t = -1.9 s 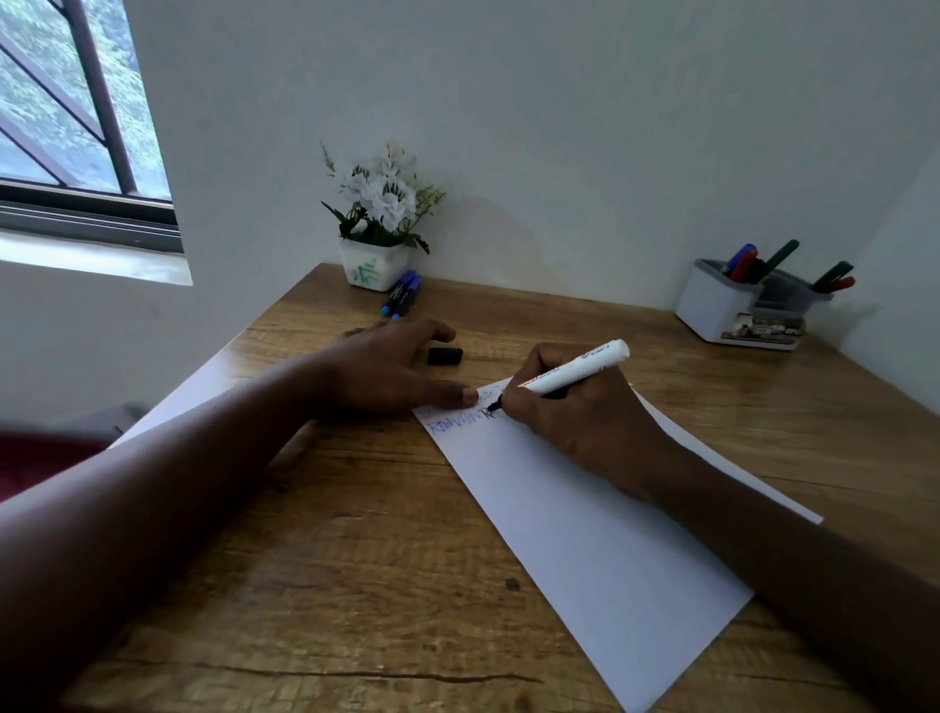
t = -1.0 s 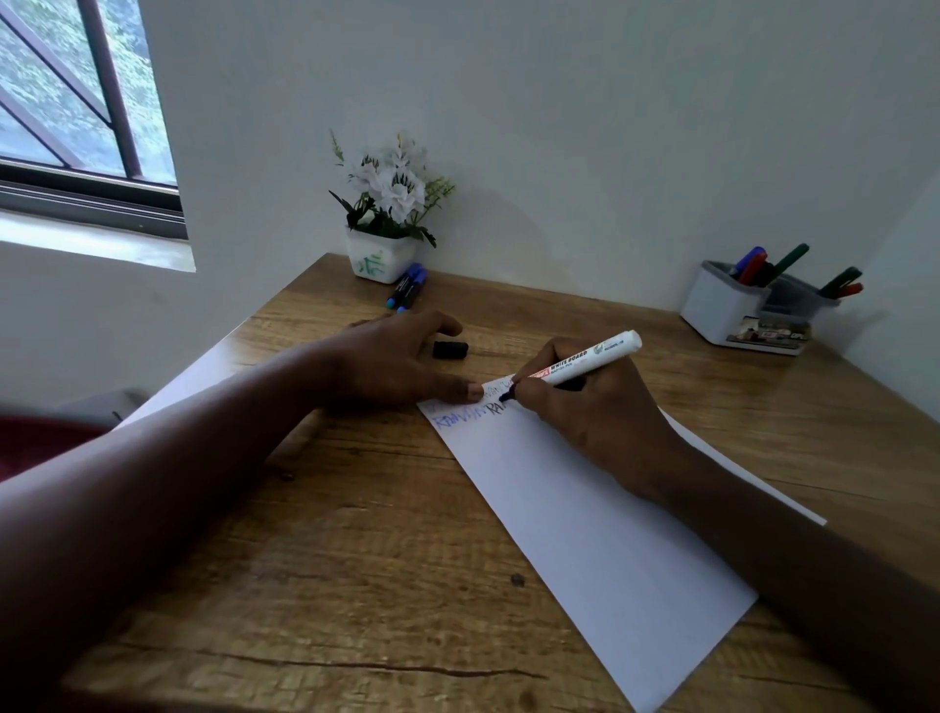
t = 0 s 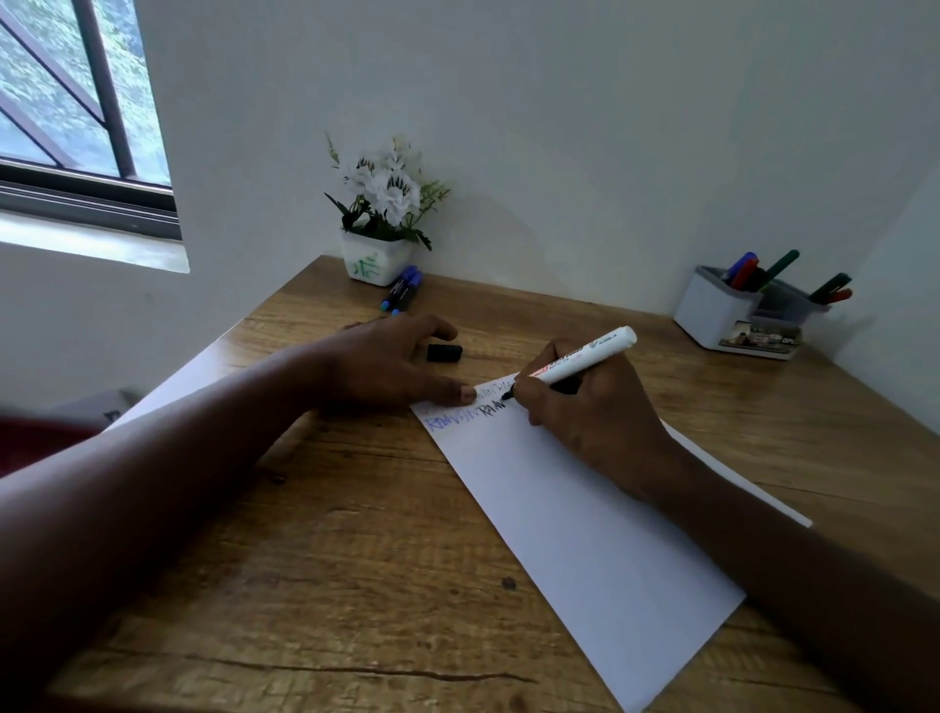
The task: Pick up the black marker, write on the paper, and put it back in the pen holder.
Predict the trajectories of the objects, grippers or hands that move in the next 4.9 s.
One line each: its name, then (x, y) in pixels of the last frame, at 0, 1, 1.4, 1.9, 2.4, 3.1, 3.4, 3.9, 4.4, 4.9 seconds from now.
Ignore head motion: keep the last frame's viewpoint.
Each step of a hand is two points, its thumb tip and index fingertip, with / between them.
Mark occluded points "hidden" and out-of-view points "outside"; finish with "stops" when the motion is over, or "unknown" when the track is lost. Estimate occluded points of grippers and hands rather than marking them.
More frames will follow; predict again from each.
white-barrelled black marker: (574, 362) (585, 361) (587, 360) (607, 342) (607, 326) (587, 337) (575, 342) (590, 335) (603, 327) (770, 235)
black marker cap: (444, 353) (444, 353) (444, 353) (447, 351) (476, 314) (493, 331) (491, 338) (506, 328) (564, 265) (834, 175)
left hand: (474, 388)/(461, 329) (476, 387)/(462, 327) (476, 387)/(462, 328) (453, 355)/(456, 335) (471, 325)/(487, 312) (482, 346)/(492, 332) (479, 349)/(488, 338) (489, 337)/(499, 336) (491, 359)/(485, 319) (507, 382)/(509, 342)
right hand: (512, 380)/(525, 388) (522, 376)/(545, 391) (525, 377)/(539, 388) (556, 339)/(542, 349) (576, 315)/(556, 318) (573, 325)/(544, 334) (559, 341)/(542, 338) (576, 330)/(542, 322) (619, 286)/(578, 292) (771, 222)/(859, 142)

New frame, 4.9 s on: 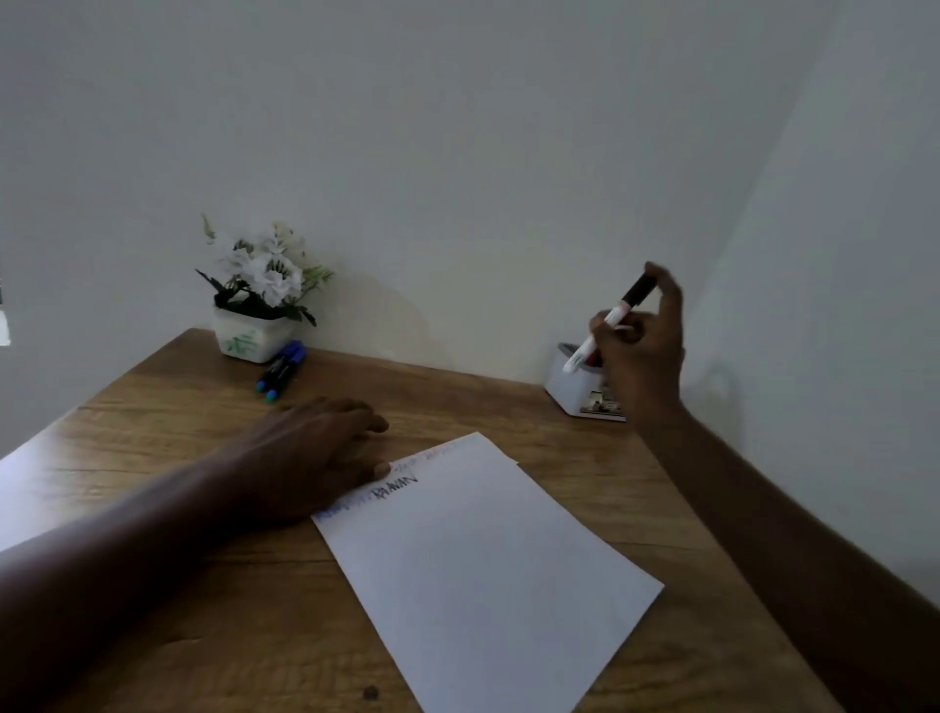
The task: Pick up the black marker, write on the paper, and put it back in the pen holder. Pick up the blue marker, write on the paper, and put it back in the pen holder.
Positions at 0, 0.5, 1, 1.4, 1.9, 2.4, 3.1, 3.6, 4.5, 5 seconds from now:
white-barrelled black marker: (604, 329) (674, 329) hidden hidden hidden hidden hidden hidden hidden hidden
black marker cap: (639, 290) (705, 297) (684, 322) (669, 340) (652, 360) stops
black-barrelled blue marker: (285, 376) (285, 376) (285, 376) (285, 376) (285, 376) (302, 375) (421, 378) (440, 439) (453, 456) (445, 459)
blue marker cap: (297, 357) (297, 357) (297, 357) (297, 357) (297, 357) (335, 360) (405, 365) (387, 429) (336, 437) (333, 445)
left hand: (387, 467)/(392, 423) (384, 462)/(393, 430) (384, 467)/(393, 432) (388, 467)/(395, 430) (372, 474)/(358, 417) (381, 475)/(353, 427) (377, 471)/(357, 407) (380, 435)/(400, 405) (331, 443)/(345, 418) (344, 450)/(344, 422)
right hand: (603, 320)/(653, 265) (682, 315)/(702, 280) (645, 357)/(645, 347) (641, 344)/(645, 308) (349, 352)/(348, 358) (281, 364)/(312, 354) (435, 396)/(431, 386) (414, 441)/(399, 424) (416, 467)/(423, 439) (408, 471)/(413, 439)

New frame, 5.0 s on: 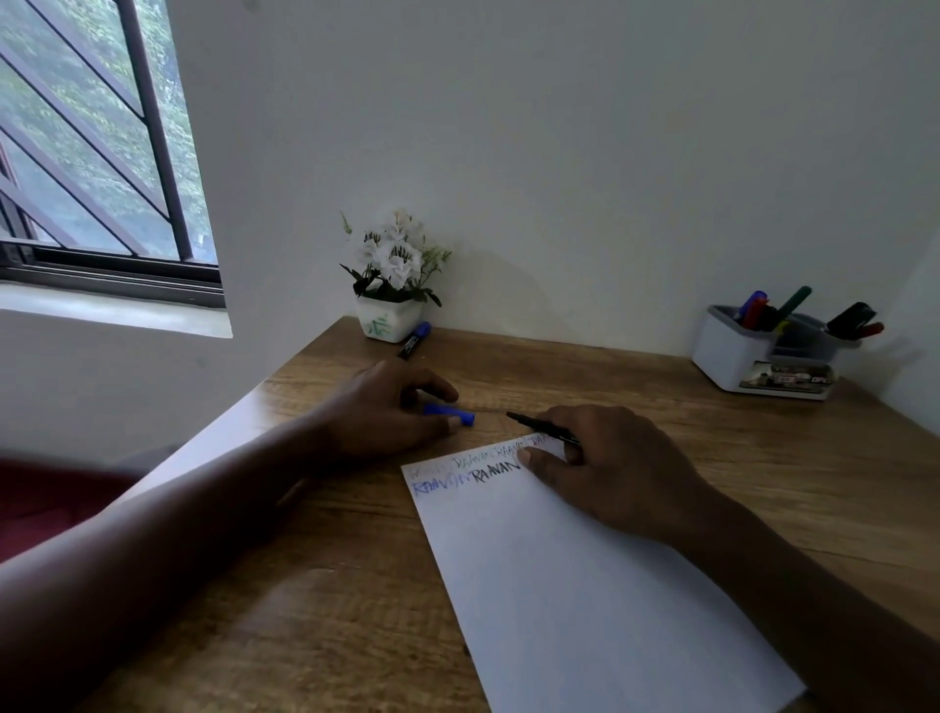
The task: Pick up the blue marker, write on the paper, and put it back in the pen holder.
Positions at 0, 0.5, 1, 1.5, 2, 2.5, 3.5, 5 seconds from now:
black-barrelled blue marker: (554, 431) (552, 430) (572, 425) (554, 400) (551, 397) (551, 397) (558, 392) (567, 387)
white sheet of paper: (585, 588) (561, 570) stops
left hand: (458, 419)/(460, 393) (476, 441)/(452, 379) stops
right hand: (519, 442)/(527, 411) (542, 403)/(512, 382) (523, 400)/(501, 417) (502, 433)/(506, 443) (499, 424)/(505, 442) (501, 424)/(513, 444) (510, 412)/(518, 433) (518, 416)/(528, 430)

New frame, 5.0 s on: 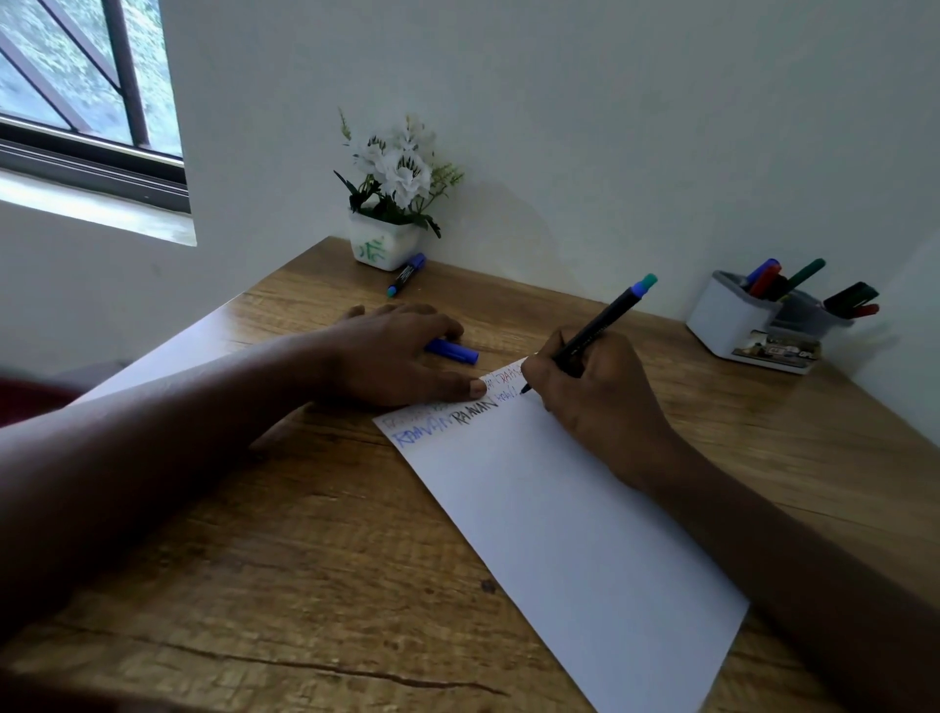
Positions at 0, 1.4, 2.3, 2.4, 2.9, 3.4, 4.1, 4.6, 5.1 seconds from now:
black-barrelled blue marker: (593, 331) (640, 337) (597, 352) (605, 350) (612, 344) (630, 296) (875, 203) (853, 266) (827, 296)
blue marker cap: (454, 351) (452, 348) (507, 347) (510, 350) (511, 346) (610, 264) outside (900, 220) (848, 284)
white sheet of paper: (573, 526) (573, 526) (573, 526) (573, 526) (573, 526) (570, 503) (584, 497) (584, 488) (584, 488)
left hand: (487, 383)/(465, 333) (458, 350)/(465, 341) (499, 345)/(509, 345) (503, 350)/(510, 348) (496, 351)/(501, 349) (504, 375)/(503, 351) (521, 389)/(541, 370) (522, 379)/(548, 369) (523, 387)/(536, 374)
right hand: (530, 359)/(537, 374) (579, 328)/(558, 332) (541, 341)/(537, 347) (540, 343)/(540, 351) (561, 340)/(539, 346) (669, 261)/(608, 267) (908, 177)/outside (876, 243)/(910, 205) (884, 251)/(869, 245)

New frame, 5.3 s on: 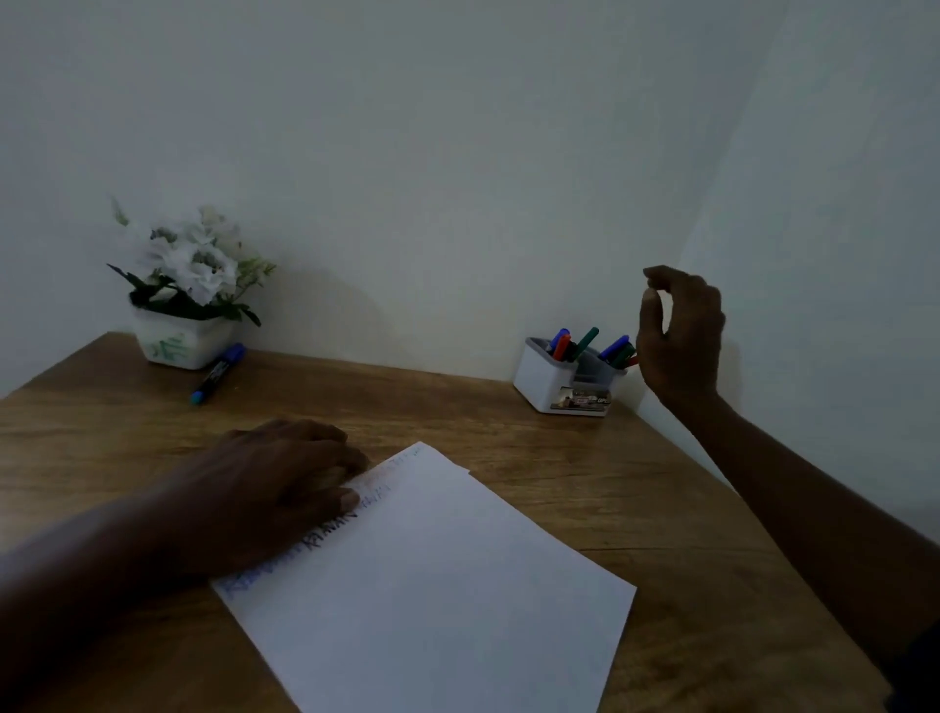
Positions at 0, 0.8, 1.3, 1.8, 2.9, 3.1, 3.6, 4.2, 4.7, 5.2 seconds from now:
black-barrelled blue marker: (216, 375) (203, 374) (328, 325) (442, 431) (463, 434) (446, 447) (424, 469) (435, 480) (424, 456) (418, 465)
blue marker cap: (232, 354) hidden hidden (363, 432) (295, 441) (306, 463) (289, 462) stops
white sheet of paper: (433, 591) (404, 594) (409, 626) (409, 626) (409, 626) (409, 626) (382, 669) stops
left hand: (352, 497)/(373, 463) (333, 511)/(303, 422) (333, 506)/(303, 423) (350, 469)/(355, 386) (289, 438)/(292, 433) (310, 453)/(308, 445) (328, 501)/(287, 418) (328, 503)/(288, 421) stops
right hand: (656, 295)/(652, 274) (256, 366)/(196, 348) (331, 342)/(338, 325) (413, 422)/(405, 420) (450, 411)/(410, 421) (419, 425)/(387, 445) (476, 373)/(368, 443) (373, 468)/(365, 485) (368, 486)/(382, 495) (368, 489)/(380, 502)

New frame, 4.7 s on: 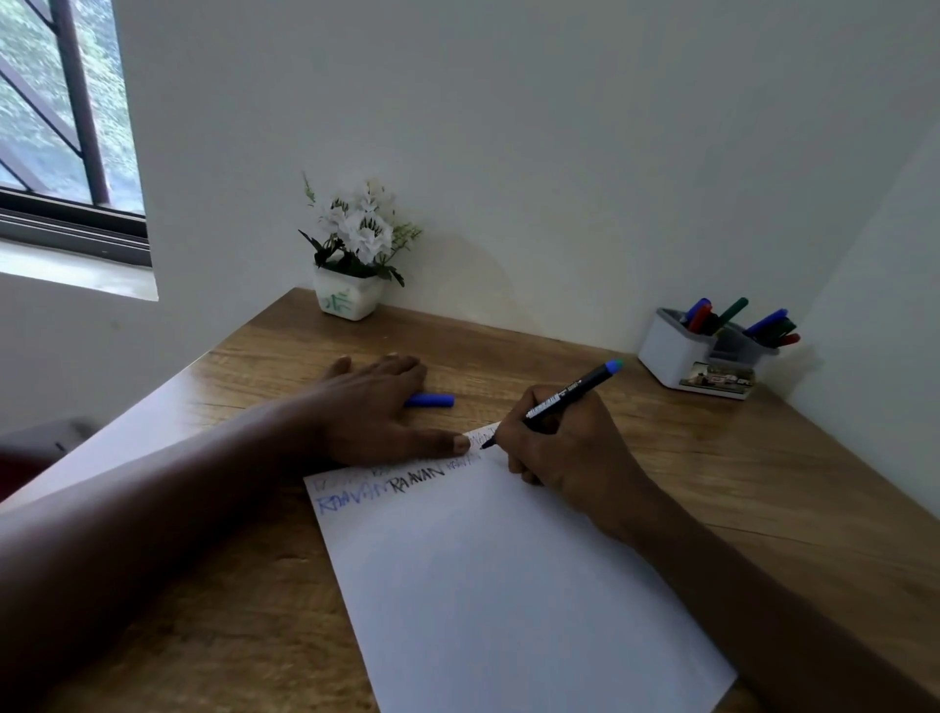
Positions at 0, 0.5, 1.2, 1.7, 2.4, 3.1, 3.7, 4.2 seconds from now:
black-barrelled blue marker: (555, 403) (552, 408) (560, 404) (567, 402) (582, 397) (575, 399) (585, 396) (575, 399)
right hand: (498, 429)/(510, 439) (498, 431)/(508, 444) (505, 429)/(521, 444) (509, 420)/(521, 437) (520, 413)/(527, 431) (518, 420)/(528, 436) (525, 414)/(531, 431) (517, 418)/(532, 435)

